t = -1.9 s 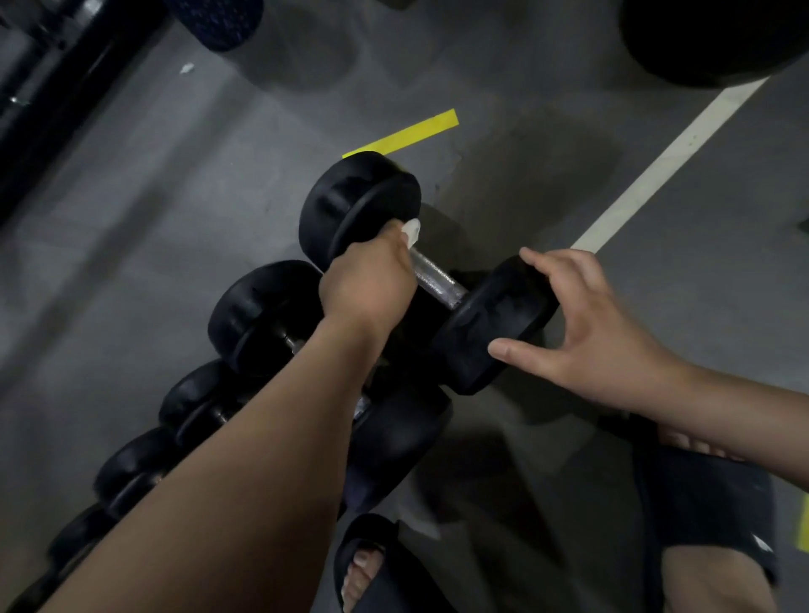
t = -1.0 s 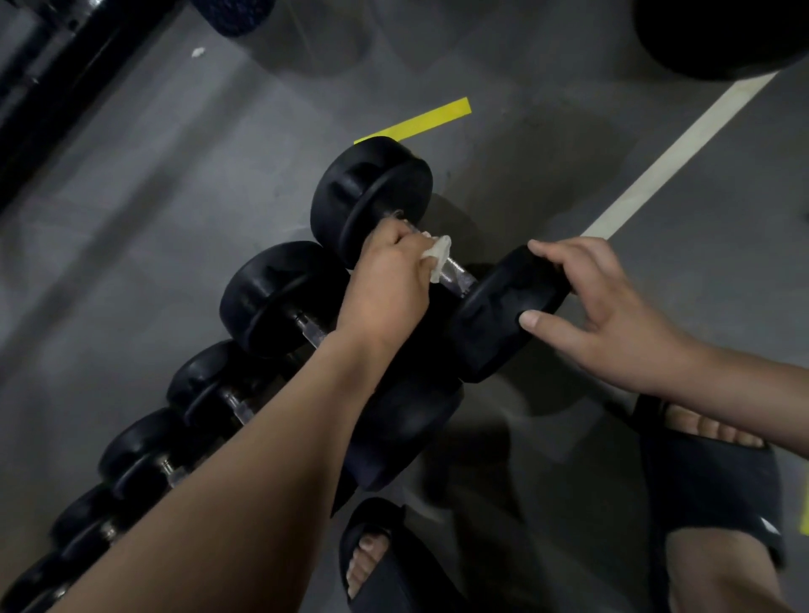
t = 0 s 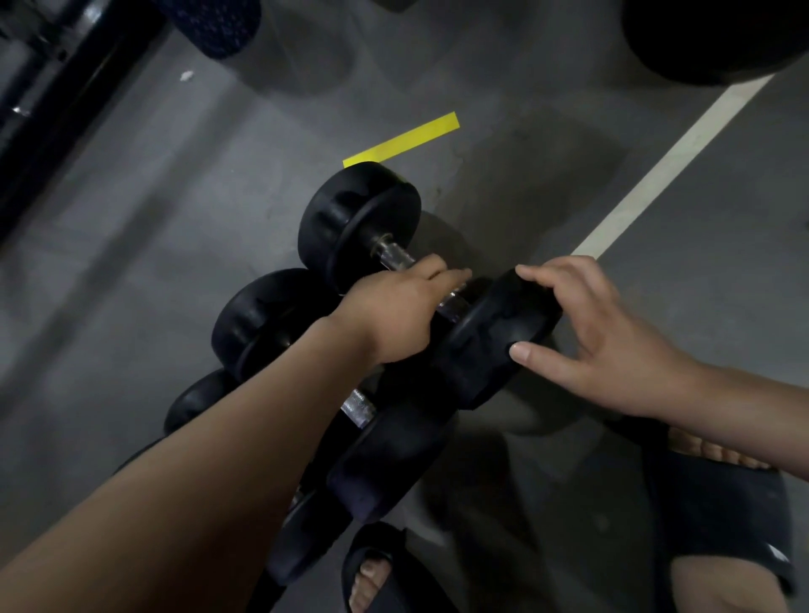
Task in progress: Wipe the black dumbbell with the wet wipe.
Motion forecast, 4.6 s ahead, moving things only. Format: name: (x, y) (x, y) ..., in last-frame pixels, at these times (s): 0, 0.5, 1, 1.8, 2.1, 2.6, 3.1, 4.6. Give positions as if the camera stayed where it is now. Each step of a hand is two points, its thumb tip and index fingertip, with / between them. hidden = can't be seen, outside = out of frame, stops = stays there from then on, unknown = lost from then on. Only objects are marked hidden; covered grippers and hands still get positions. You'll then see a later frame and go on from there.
white wet wipe: (451, 293) (451, 293) (452, 292) (453, 290) (445, 288) (432, 267) (409, 268) (375, 252)
left hand: (424, 311)/(467, 273) (428, 316)/(460, 275) (428, 326)/(466, 276) (397, 332)/(455, 270) (422, 308)/(448, 279) (422, 296)/(430, 262) (409, 277)/(416, 264) (388, 229)/(388, 257)
right hand: (518, 346)/(521, 269) (517, 347)/(522, 268) (517, 347)/(522, 269) (517, 350)/(521, 267) (508, 348)/(516, 275) (470, 261)/(494, 277) (455, 255)/(463, 268) (484, 267)/(495, 288)

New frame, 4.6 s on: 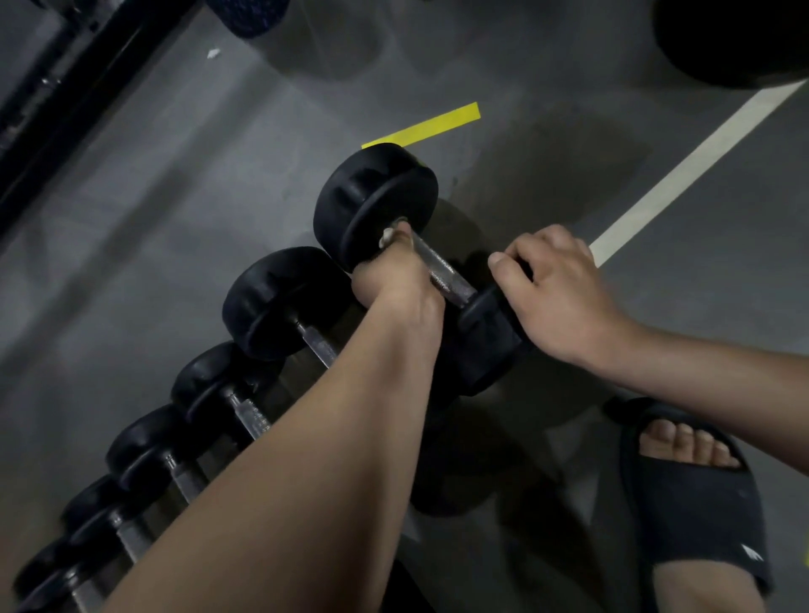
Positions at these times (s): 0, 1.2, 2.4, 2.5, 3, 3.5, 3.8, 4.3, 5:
white wet wipe: (388, 235) (443, 273) (415, 268) (415, 269) (442, 274) (455, 286) (453, 283) (409, 249) (401, 255)
left hand: (402, 213)/(400, 242) (442, 250)/(426, 269) (405, 250)/(417, 265) (405, 252)/(413, 260) (441, 268)/(433, 283) (451, 275)/(434, 287) (460, 277)/(443, 290) (416, 246)/(409, 258) (403, 255)/(394, 252)
right hand: (496, 254)/(505, 277) (496, 253)/(505, 278) (511, 279)/(533, 245) (509, 279)/(531, 245) (504, 277)/(527, 259) (483, 244)/(514, 269) (487, 236)/(513, 250) (461, 227)/(484, 245) (462, 223)/(484, 244)

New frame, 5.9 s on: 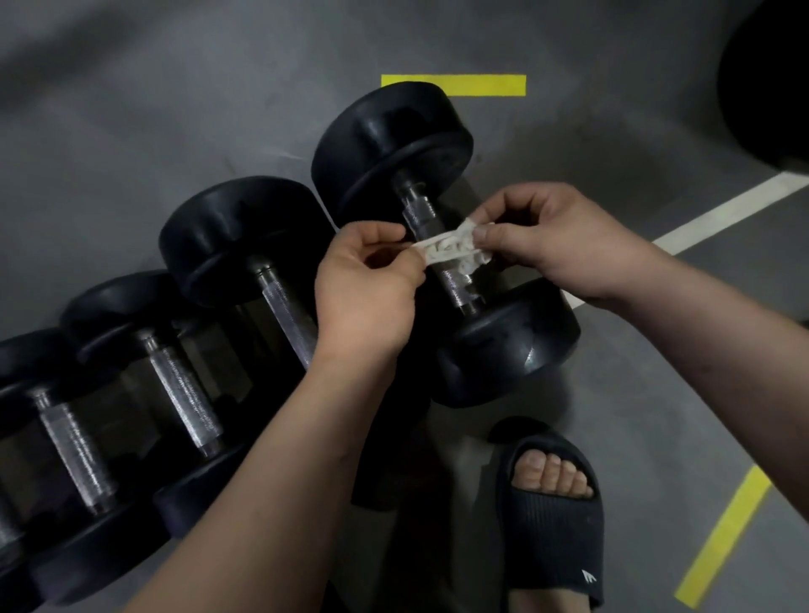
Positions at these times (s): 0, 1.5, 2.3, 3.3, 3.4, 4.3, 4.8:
white wet wipe: (453, 246) (427, 212) (430, 220) (425, 256) (430, 267) (426, 202) (432, 230)
left hand: (418, 252)/(407, 234) (370, 129)/(340, 132) (373, 126)/(338, 129) (371, 127)/(334, 126) (373, 127)/(336, 126) (370, 128)/(335, 131) (369, 129)/(334, 133)
right hand: (473, 236)/(469, 234) (436, 217)/(438, 207) (434, 228)/(449, 225) (445, 248)/(439, 239) (453, 260)/(450, 248) (418, 202)/(443, 212) (425, 231)/(455, 229)

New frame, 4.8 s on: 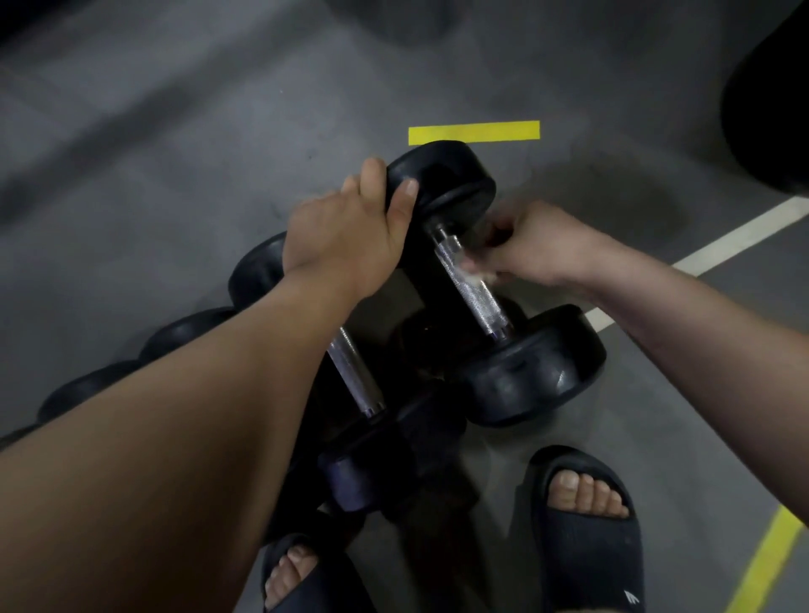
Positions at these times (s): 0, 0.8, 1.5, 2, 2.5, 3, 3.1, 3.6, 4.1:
white wet wipe: (463, 265) (508, 319) (499, 300) (456, 269) (434, 255) (460, 278) (459, 272) (439, 247) (463, 305)
left hand: (408, 185)/(375, 187) (407, 184)/(375, 184) (409, 184)/(374, 184) (409, 183)/(376, 183) (410, 184)/(375, 180) (425, 262)/(426, 245) (454, 270)/(452, 270) (445, 241)/(442, 248) (468, 291)/(468, 302)
right hand: (457, 267)/(483, 264) (496, 332)/(534, 304) (495, 311)/(504, 290) (456, 270)/(458, 259) (438, 254)/(442, 252) (475, 280)/(477, 260) (473, 282)/(479, 261) (517, 250)/(521, 248) (527, 252)/(525, 254)

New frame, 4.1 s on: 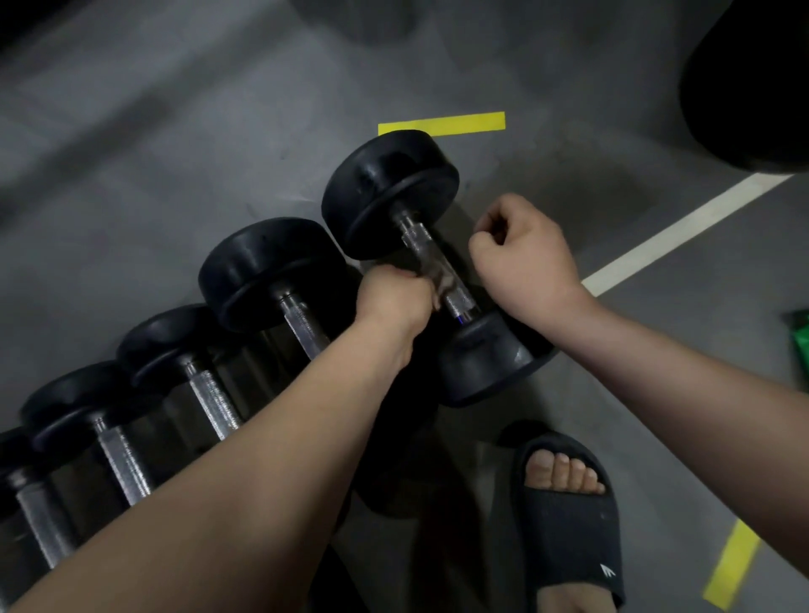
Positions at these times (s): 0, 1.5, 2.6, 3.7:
white wet wipe: (431, 291) (458, 282) (473, 297) hidden
left hand: (436, 277)/(436, 288) (436, 263)/(447, 258) (342, 284)/(353, 197) outside
right hand: (484, 234)/(484, 236) (465, 272)/(462, 264) (475, 308)/(478, 309) unknown

